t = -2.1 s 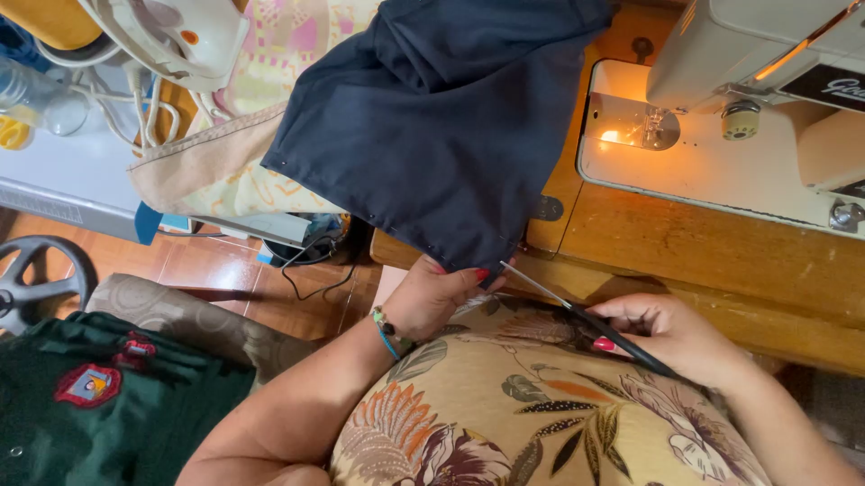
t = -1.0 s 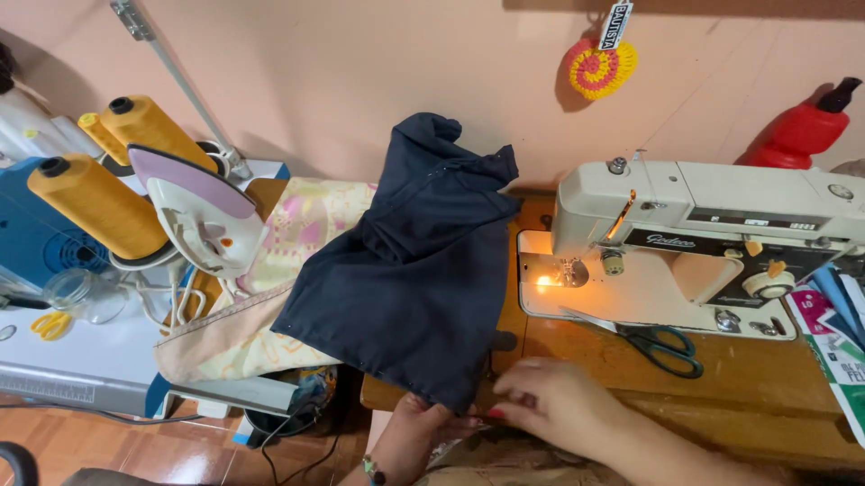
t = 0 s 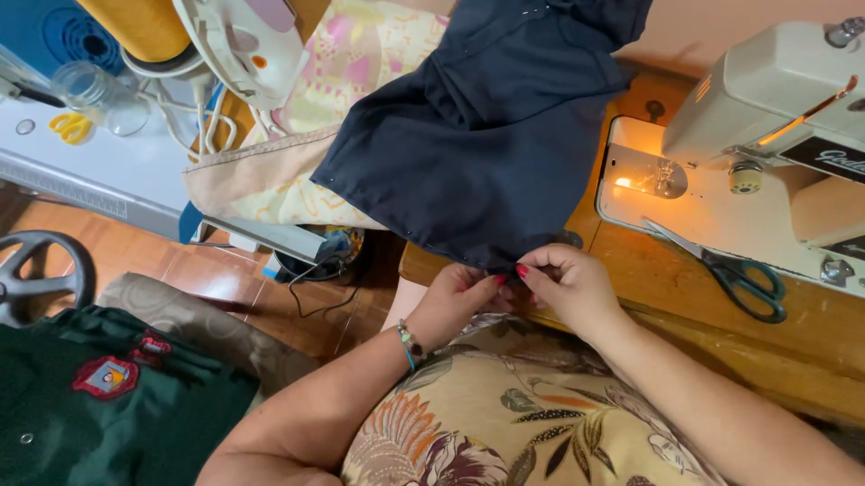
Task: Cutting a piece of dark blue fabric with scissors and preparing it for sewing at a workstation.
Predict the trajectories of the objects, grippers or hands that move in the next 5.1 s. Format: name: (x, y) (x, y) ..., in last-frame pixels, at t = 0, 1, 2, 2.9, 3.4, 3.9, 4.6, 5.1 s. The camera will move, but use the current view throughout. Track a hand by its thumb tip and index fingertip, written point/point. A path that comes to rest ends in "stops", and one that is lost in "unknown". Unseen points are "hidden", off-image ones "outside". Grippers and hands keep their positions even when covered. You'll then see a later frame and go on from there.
dark blue fabric garment: (484, 119) (475, 131) (479, 133) (487, 126) (493, 109) (494, 101) (513, 94) (516, 94)
left hand: (504, 280)/(510, 284) (505, 280)/(510, 272) (517, 282)/(521, 273) (469, 269)/(465, 264) (534, 247)/(542, 210) (534, 215)/(535, 198) (523, 210)/(531, 201) (521, 210)/(526, 203)
right hand: (523, 270)/(518, 262) (518, 278)/(518, 266) (592, 300)/(585, 272) (535, 265)/(543, 237) (542, 260)/(552, 223) (525, 250)/(551, 211) (528, 233)/(532, 217) (531, 231)/(529, 223)

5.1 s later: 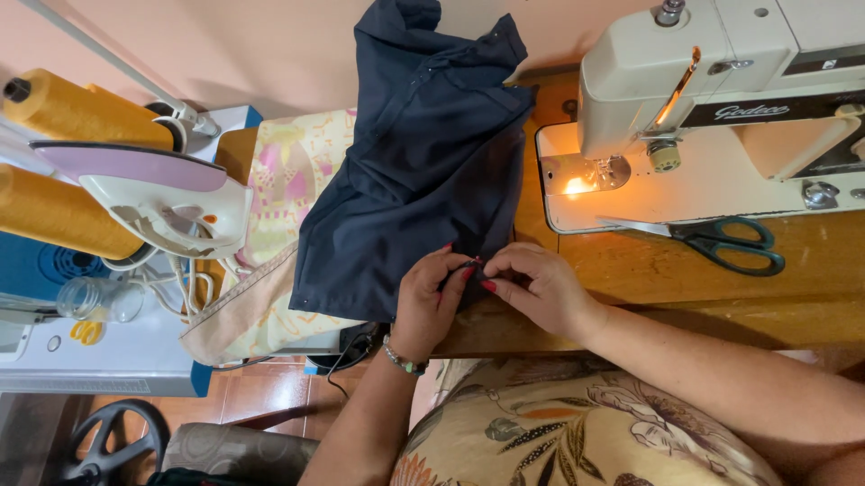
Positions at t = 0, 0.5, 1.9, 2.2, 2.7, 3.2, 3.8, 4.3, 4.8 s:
dark blue fabric garment: (422, 169) (422, 167) (423, 207) (413, 204) (414, 210) (412, 211) (410, 208) (405, 213) (402, 216)
large dark-handled scissors: (689, 234) (689, 234) (689, 234) (689, 234) (697, 241) (704, 250) (703, 259) (691, 324) (572, 372)
left hand: (471, 266)/(473, 259) (476, 275)/(479, 264) (485, 381)/(489, 382) (492, 351)/(491, 348) (496, 351)/(511, 354) (498, 355)/(511, 350) (494, 347)/(502, 351) (496, 351)/(512, 355) (499, 352)/(506, 349)
right hand: (489, 281)/(484, 275) (492, 273)/(485, 270) (506, 351)/(517, 355) (510, 357)/(514, 361) (758, 264)/(741, 248) (756, 282)/(738, 250) (757, 292)/(735, 234) (736, 366)/(698, 323) (573, 399)/(558, 367)

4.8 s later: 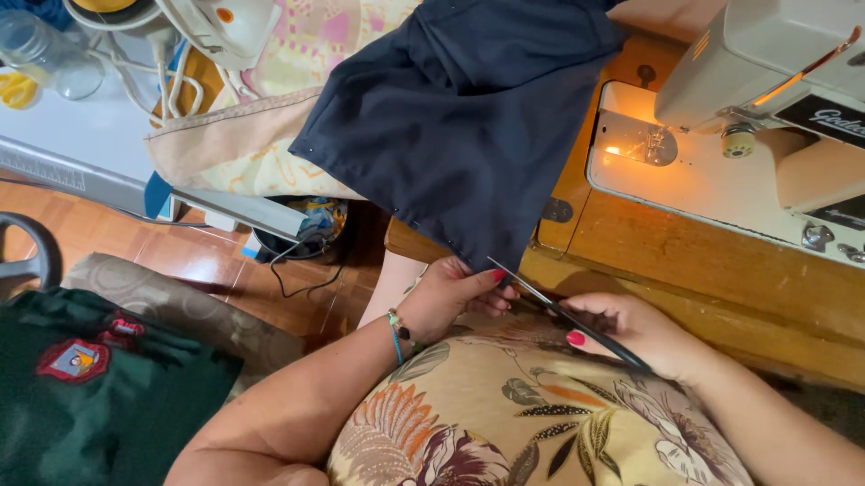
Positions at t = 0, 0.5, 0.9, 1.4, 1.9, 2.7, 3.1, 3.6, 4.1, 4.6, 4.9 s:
large dark-handled scissors: (565, 315) (548, 300) (544, 299) (544, 302) (540, 301) (539, 303) (536, 301) (542, 301) (538, 299) (533, 297) (527, 295)
left hand: (502, 276)/(508, 275) (499, 276)/(503, 276) (498, 278)/(501, 278) (496, 281)/(497, 280) (496, 284)/(496, 283) (500, 291)/(499, 291) (502, 291)/(501, 293) (492, 285)/(491, 284) (485, 271)/(487, 268) stops
right hand: (561, 336)/(549, 307) (545, 324)/(539, 296) (537, 327)/(528, 299) (545, 333)/(536, 304) (529, 334)/(526, 308) (524, 333)/(529, 313) (522, 331)/(528, 317) (530, 329)/(536, 313) (520, 323)/(526, 307) (520, 324)/(526, 310) (509, 317)/(517, 303)

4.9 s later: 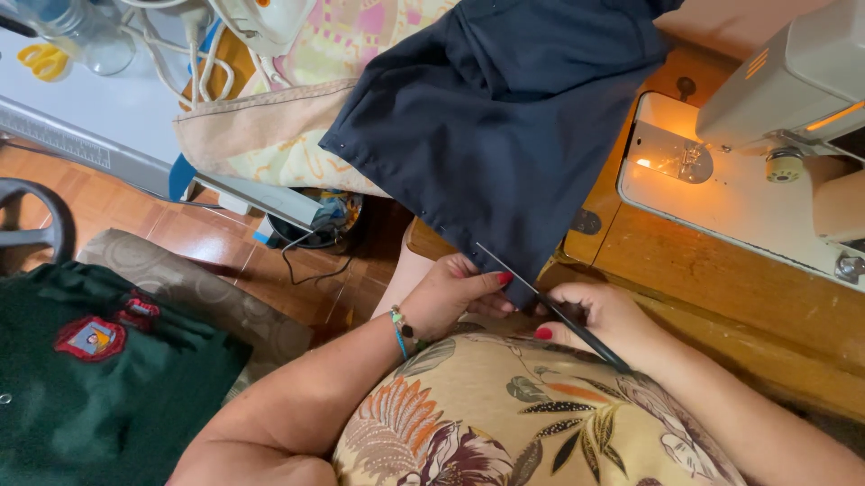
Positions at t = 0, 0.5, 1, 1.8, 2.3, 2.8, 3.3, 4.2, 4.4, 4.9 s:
large dark-handled scissors: (551, 306) (548, 302) (543, 299) (544, 295) (536, 290) (535, 289) (528, 285) (516, 273) stops
left hand: (511, 280)/(513, 275) (511, 281)/(513, 277) (512, 284)/(515, 282) (497, 266)/(499, 265) (485, 256)/(484, 255) (487, 256)/(488, 252) (487, 257)/(489, 255) (486, 260)/(488, 258) (485, 258)/(487, 256) (456, 230)/(459, 230)
right hand: (530, 327)/(538, 313) (525, 327)/(537, 311) (525, 327)/(537, 312) (531, 323)/(543, 310) (522, 317)/(541, 291) (522, 321)/(536, 301) (513, 309)/(527, 292) (501, 302)/(514, 282) stops

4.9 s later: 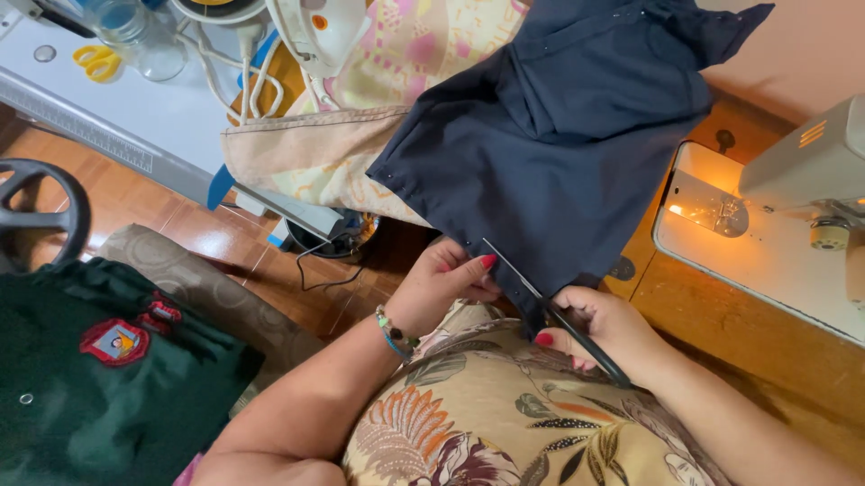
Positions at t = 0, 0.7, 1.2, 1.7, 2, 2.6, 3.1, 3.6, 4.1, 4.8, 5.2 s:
large dark-handled scissors: (551, 309) (545, 300) (541, 294) (533, 285) (529, 280) (530, 279) (527, 276) (522, 272) stops
left hand: (489, 263)/(491, 262) (497, 266)/(499, 258) (497, 269)/(500, 262) (495, 271)/(497, 264) (499, 272)/(501, 264) (467, 242)/(470, 244) (465, 241)/(469, 239) (468, 242)/(473, 239) (472, 250)/(479, 244) (458, 234)/(462, 234) (456, 231)/(459, 231)
right hand: (534, 339)/(548, 325) (530, 329)/(545, 312) (523, 323)/(538, 303) (521, 313)/(535, 300) (512, 308)/(524, 295) (519, 310)/(530, 299) (514, 307)/(526, 293) (509, 302)/(519, 288) (501, 294)/(512, 283) stops

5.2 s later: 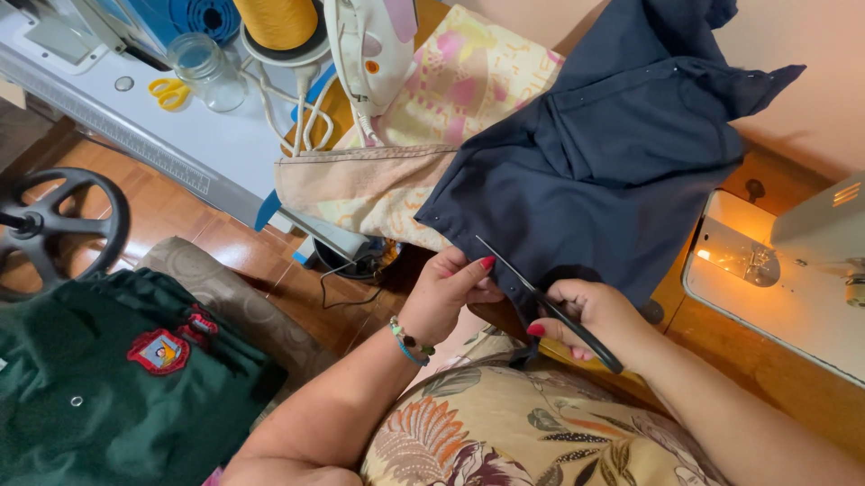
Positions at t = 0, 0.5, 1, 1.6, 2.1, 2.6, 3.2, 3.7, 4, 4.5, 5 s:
large dark-handled scissors: (546, 302) (543, 298) (538, 294) (542, 293) (539, 289) (540, 289) (537, 286) (535, 282) stops
left hand: (486, 263)/(490, 263) (490, 267)/(493, 265) (492, 268)/(496, 265) (478, 254)/(479, 266) (484, 260)/(488, 261) (489, 264)/(493, 266) (490, 267)/(493, 271) (479, 258)/(485, 258) (477, 256)/(483, 257) (486, 261)/(491, 262) (465, 243)/(474, 245)
right hand: (531, 327)/(541, 320) (531, 325)/(540, 318) (524, 321)/(535, 314) (528, 322)/(539, 313) (523, 316)/(532, 308) (525, 316)/(535, 308) (523, 313)/(532, 303) (522, 310)/(531, 294) stops

